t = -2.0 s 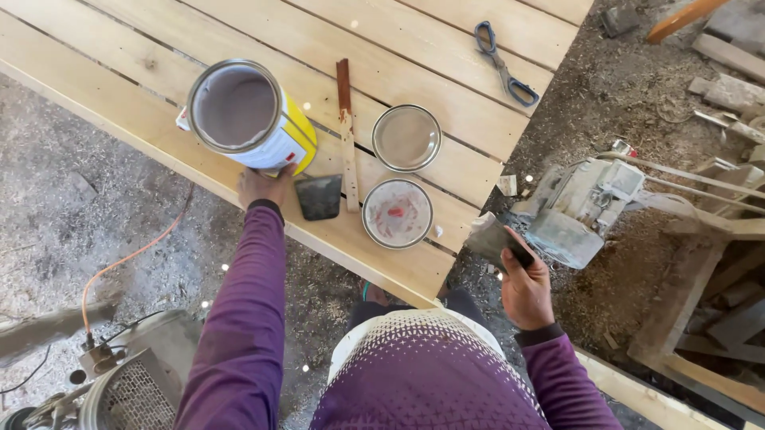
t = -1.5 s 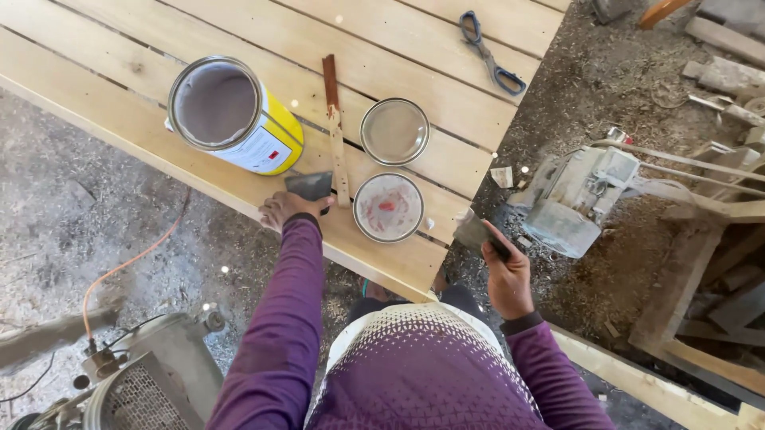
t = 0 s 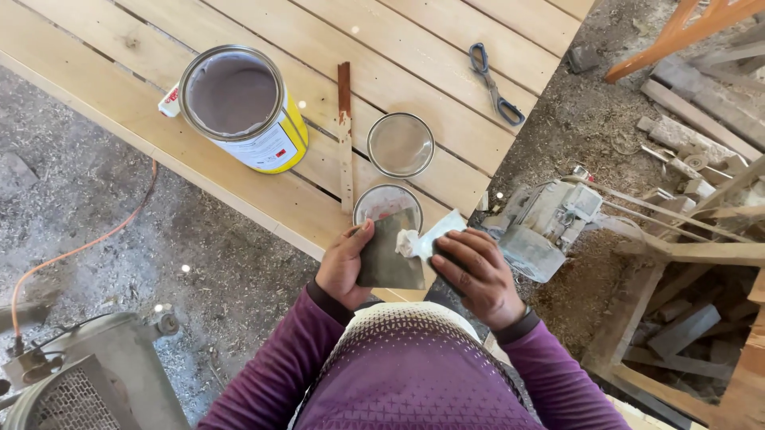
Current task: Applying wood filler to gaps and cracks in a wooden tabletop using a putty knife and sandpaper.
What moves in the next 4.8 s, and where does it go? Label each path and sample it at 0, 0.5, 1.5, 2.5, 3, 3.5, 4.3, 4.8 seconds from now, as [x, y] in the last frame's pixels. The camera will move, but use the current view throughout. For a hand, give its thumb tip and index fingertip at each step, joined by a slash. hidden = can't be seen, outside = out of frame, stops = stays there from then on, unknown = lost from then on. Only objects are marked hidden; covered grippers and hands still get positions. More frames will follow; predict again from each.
dark metal scraper blade: [391, 252] [345, 257] [360, 255] [328, 252] [351, 251] [311, 249] [276, 237] [276, 237]
dark metal scraper blade: [440, 236] [438, 228] [441, 226] [444, 244] [422, 232] [388, 253] [432, 280] [470, 273]
left hand: [369, 221]/[394, 218] [318, 236]/[336, 233] [332, 237]/[357, 229] [303, 241]/[318, 233] [324, 238]/[344, 230] [280, 238]/[299, 227] [233, 243]/[248, 237] [393, 186]/[392, 180]
right hand: [441, 269]/[432, 256] [459, 232]/[439, 223] [465, 241]/[447, 231] [469, 250]/[442, 242] [439, 252]/[425, 237] [404, 273]/[389, 262] [435, 292]/[437, 272] [472, 286]/[478, 264]

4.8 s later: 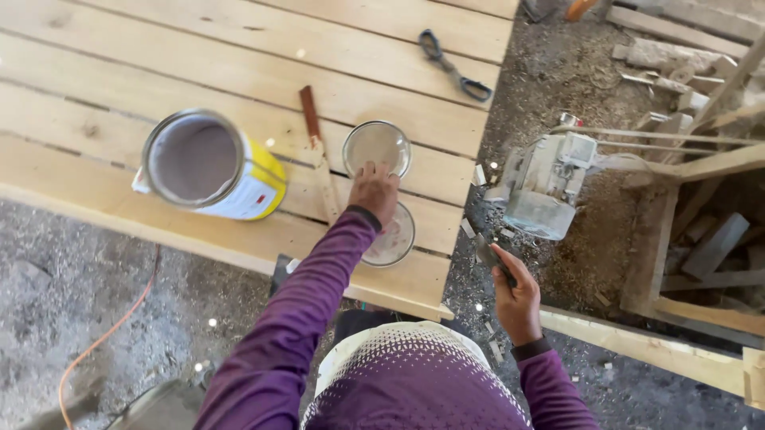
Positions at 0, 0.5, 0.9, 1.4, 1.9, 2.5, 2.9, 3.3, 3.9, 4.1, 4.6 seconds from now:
dark metal scraper blade: [282, 272] [282, 272] [282, 272] [282, 272] [282, 272] [282, 272] [282, 272] [282, 272] [282, 272] [293, 274] [259, 278]
dark metal scraper blade: [490, 256] [527, 247] [505, 206] [440, 210] [458, 191] [430, 176] [484, 195] [512, 215] [458, 232] [426, 232] [335, 270]
round metal can lid: [377, 149] [384, 145] [403, 147] [410, 165] [413, 175] [426, 159] [407, 168] [397, 153] [423, 139] stops
left hand: [392, 189]/[390, 183] [396, 168]/[391, 162] [357, 161]/[366, 149] [363, 214]/[365, 200] [359, 214]/[363, 206] [367, 193]/[373, 189] [344, 165]/[348, 159] [360, 146]/[364, 141] [252, 290]/[242, 297] [280, 287]/[287, 283] [260, 292]/[259, 257]
right hand: [496, 268]/[496, 245] [527, 261]/[532, 238] [510, 216]/[510, 185] [463, 201]/[450, 180] [471, 185]/[462, 154] [440, 196]/[439, 156] [500, 197]/[481, 168] [538, 213]/[516, 188] [478, 233]/[460, 206] [449, 235]/[434, 213] [370, 290]/[347, 285]

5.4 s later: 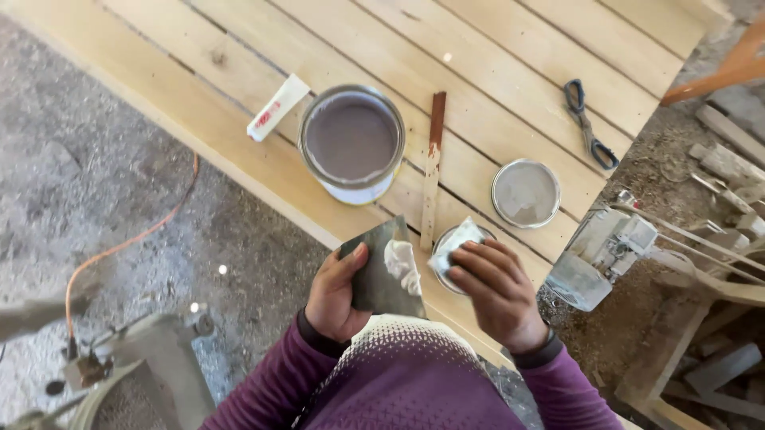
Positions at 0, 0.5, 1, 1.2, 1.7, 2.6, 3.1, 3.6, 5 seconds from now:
dark metal scraper blade: [386, 270] [346, 220] [314, 148] [309, 131] [267, 107] [240, 82] [222, 73] [287, 89] [282, 87]
dark metal scraper blade: [455, 247] [406, 150] [510, 227] [522, 295] [479, 267] stops
wooden stir stick with red-brown end: [433, 171] [433, 171] [433, 171] [433, 171] [433, 171] [431, 121] [433, 133] [547, 137] [425, 171]
left hand: [359, 243]/[387, 230] [349, 194]/[375, 194] [310, 148]/[343, 149] [291, 131]/[323, 128] [244, 115]/[272, 106] [237, 103]/[259, 94] [225, 94]/[248, 85] [280, 88]/[304, 87] [279, 72]/[314, 81]
right hand: [466, 275]/[457, 265] [466, 187]/[472, 160] [531, 251]/[549, 245] [535, 302]/[543, 301] [476, 229]/[500, 222] [438, 125]/[466, 138] [443, 135]/[454, 140] [592, 149]/[593, 144] [446, 196]/[429, 163]

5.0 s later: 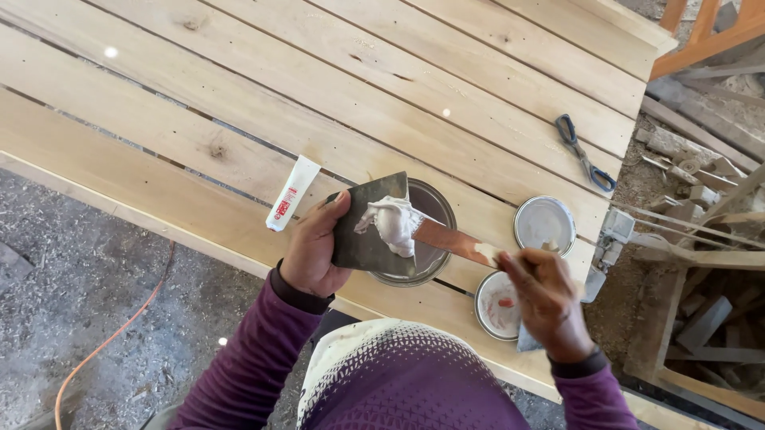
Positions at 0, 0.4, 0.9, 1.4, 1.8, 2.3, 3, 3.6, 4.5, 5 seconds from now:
dark metal scraper blade: [374, 226] [351, 224] [344, 226] [410, 250] [467, 289] [584, 371] [671, 345] [718, 391] [595, 318] [583, 351]
dark metal scraper blade: [528, 338] [528, 338] [528, 338] [516, 316] [539, 322] [749, 371] [706, 338] [672, 356] [647, 369] [654, 347]
wooden stir stick with red-brown end: [484, 252] [534, 263] [497, 167] stops
left hand: [342, 191]/[376, 193] [317, 195]/[347, 189] [312, 201]/[341, 190] [381, 222]/[405, 204] [447, 270]/[456, 245] [569, 330]/[589, 331] [658, 359]/[651, 318] [690, 423]/[731, 416] [577, 302]/[595, 305] [570, 310]/[601, 311]
right hand: [510, 275]/[500, 255] [553, 272]/[541, 246] [497, 194]/[493, 183] [517, 319]/[546, 314] [558, 319]/[552, 306] [713, 324]/[707, 331] [732, 332]/[711, 314] [699, 367]/[671, 332] [677, 414]/[714, 422] [666, 369]/[677, 353]

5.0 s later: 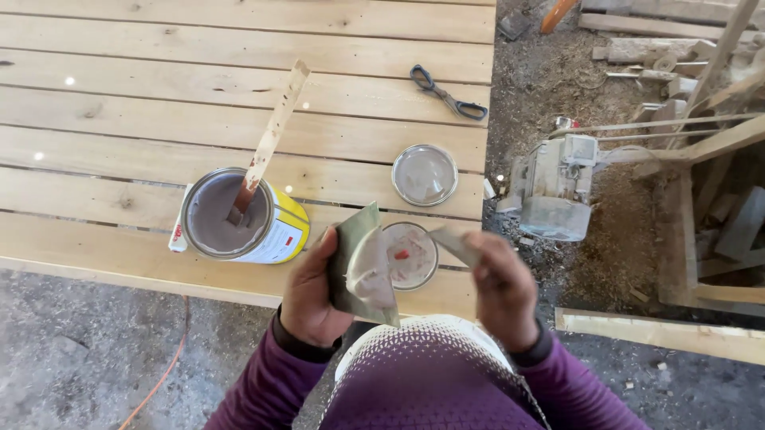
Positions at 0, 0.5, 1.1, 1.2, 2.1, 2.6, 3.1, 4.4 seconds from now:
dark metal scraper blade: [362, 266] [357, 265] [332, 287] [337, 296] [362, 316] [363, 323] [364, 318] [322, 257]
dark metal scraper blade: [454, 244] [417, 261] [469, 253] [470, 249] [449, 262] [440, 265] [443, 264] [427, 253]
left hand: [331, 232]/[370, 225] [346, 230]/[381, 223] [323, 234]/[350, 242] [327, 242]/[352, 253] [349, 258]/[376, 273] [352, 263]/[377, 273] [350, 260]/[378, 268] [278, 254]/[302, 229]
right hand: [472, 262]/[462, 240] [435, 259]/[416, 225] [500, 245]/[478, 218] [501, 240]/[479, 212] [468, 247]/[442, 222] [461, 244]/[434, 219] [461, 248]/[437, 220] [444, 264]/[430, 251]

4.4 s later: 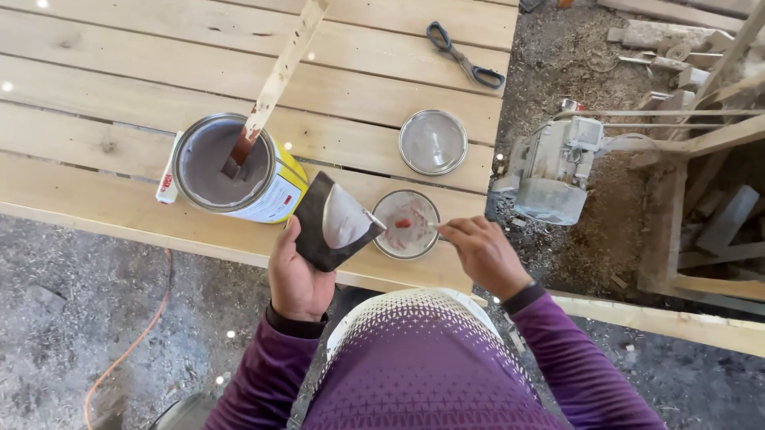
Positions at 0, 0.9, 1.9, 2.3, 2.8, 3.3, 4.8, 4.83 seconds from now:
dark metal scraper blade: [335, 222] [320, 252] [349, 251] [352, 254] [355, 248] [341, 233] [312, 305] [300, 314]
dark metal scraper blade: [438, 228] [399, 221] [387, 236] [383, 230] [376, 271] [462, 230] [332, 287] [336, 279]
left hand: [289, 215]/[315, 191] [278, 250]/[303, 231] [305, 234]/[343, 221] [325, 240]/[356, 234] [329, 227]/[362, 221] [332, 266]/[316, 221] [276, 295]/[317, 281] [263, 301]/[306, 288]
right hand: [453, 241]/[440, 227] [409, 241]/[399, 222] [420, 252]/[393, 235] [410, 277]/[372, 256] [395, 300]/[372, 290] [482, 234]/[473, 207] [359, 327]/[339, 320] [361, 322]/[337, 316]

